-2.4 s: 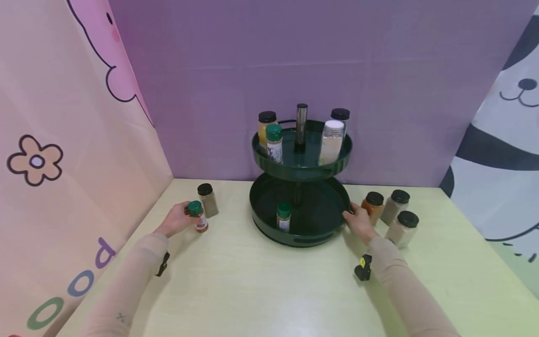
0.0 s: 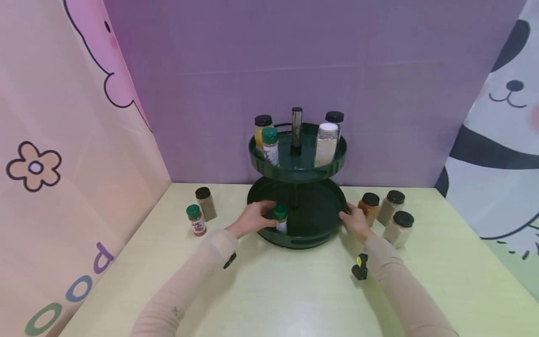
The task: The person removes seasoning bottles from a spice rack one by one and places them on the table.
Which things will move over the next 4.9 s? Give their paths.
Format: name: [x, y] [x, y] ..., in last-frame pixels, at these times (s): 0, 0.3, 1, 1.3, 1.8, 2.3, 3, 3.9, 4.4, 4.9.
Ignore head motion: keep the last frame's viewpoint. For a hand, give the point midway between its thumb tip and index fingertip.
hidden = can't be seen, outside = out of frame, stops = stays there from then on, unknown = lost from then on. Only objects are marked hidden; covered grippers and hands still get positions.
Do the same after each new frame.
small green-capped spice bottle: [280, 219] [281, 219] [280, 219] [281, 219] [279, 214] [273, 210] [261, 209] [243, 211] [231, 214] [224, 219]
left hand: [279, 213] [284, 215] [285, 217] [285, 217] [282, 211] [278, 206] [265, 204] [248, 206] [236, 209] [228, 214]

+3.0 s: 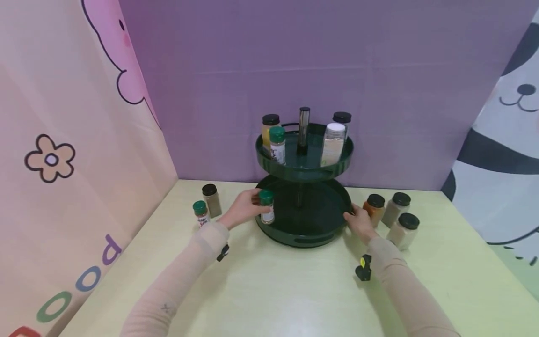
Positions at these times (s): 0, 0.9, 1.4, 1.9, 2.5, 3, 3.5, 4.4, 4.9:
small green-capped spice bottle: [266, 207] [249, 209] [236, 211] [229, 216] [224, 223] [223, 225] [223, 226] stops
left hand: [271, 202] [253, 204] [242, 206] [233, 211] [228, 217] [228, 219] [227, 220] [219, 212] [228, 187]

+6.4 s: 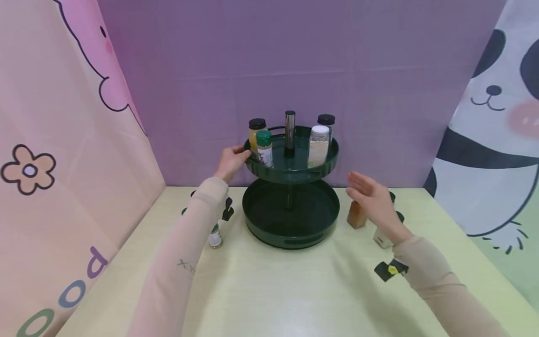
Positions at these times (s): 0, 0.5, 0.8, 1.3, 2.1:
right hand: [349, 179] [339, 139] [330, 136] [317, 142] [316, 141]

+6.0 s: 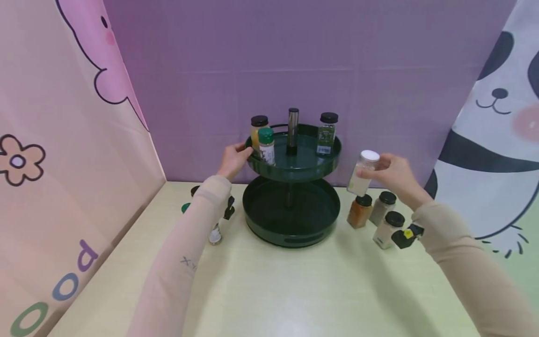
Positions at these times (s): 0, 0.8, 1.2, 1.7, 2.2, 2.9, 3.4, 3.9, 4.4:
white-capped jar of pale seasoning: [363, 173] [364, 198] [362, 206] [361, 215] [360, 224] [359, 227] stops
right hand: [364, 166] [365, 190] [362, 199] [361, 209] [360, 217] [359, 219] [359, 223] stops

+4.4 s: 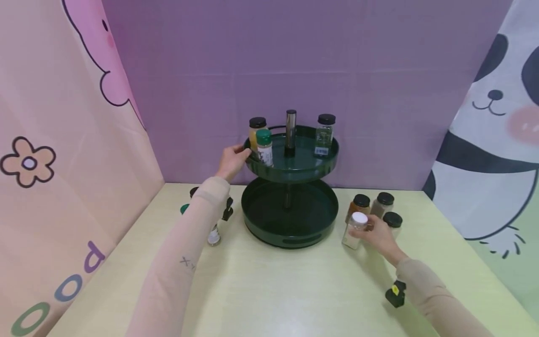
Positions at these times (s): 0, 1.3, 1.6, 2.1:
right hand: [357, 225] [363, 158] [358, 139] [345, 129]

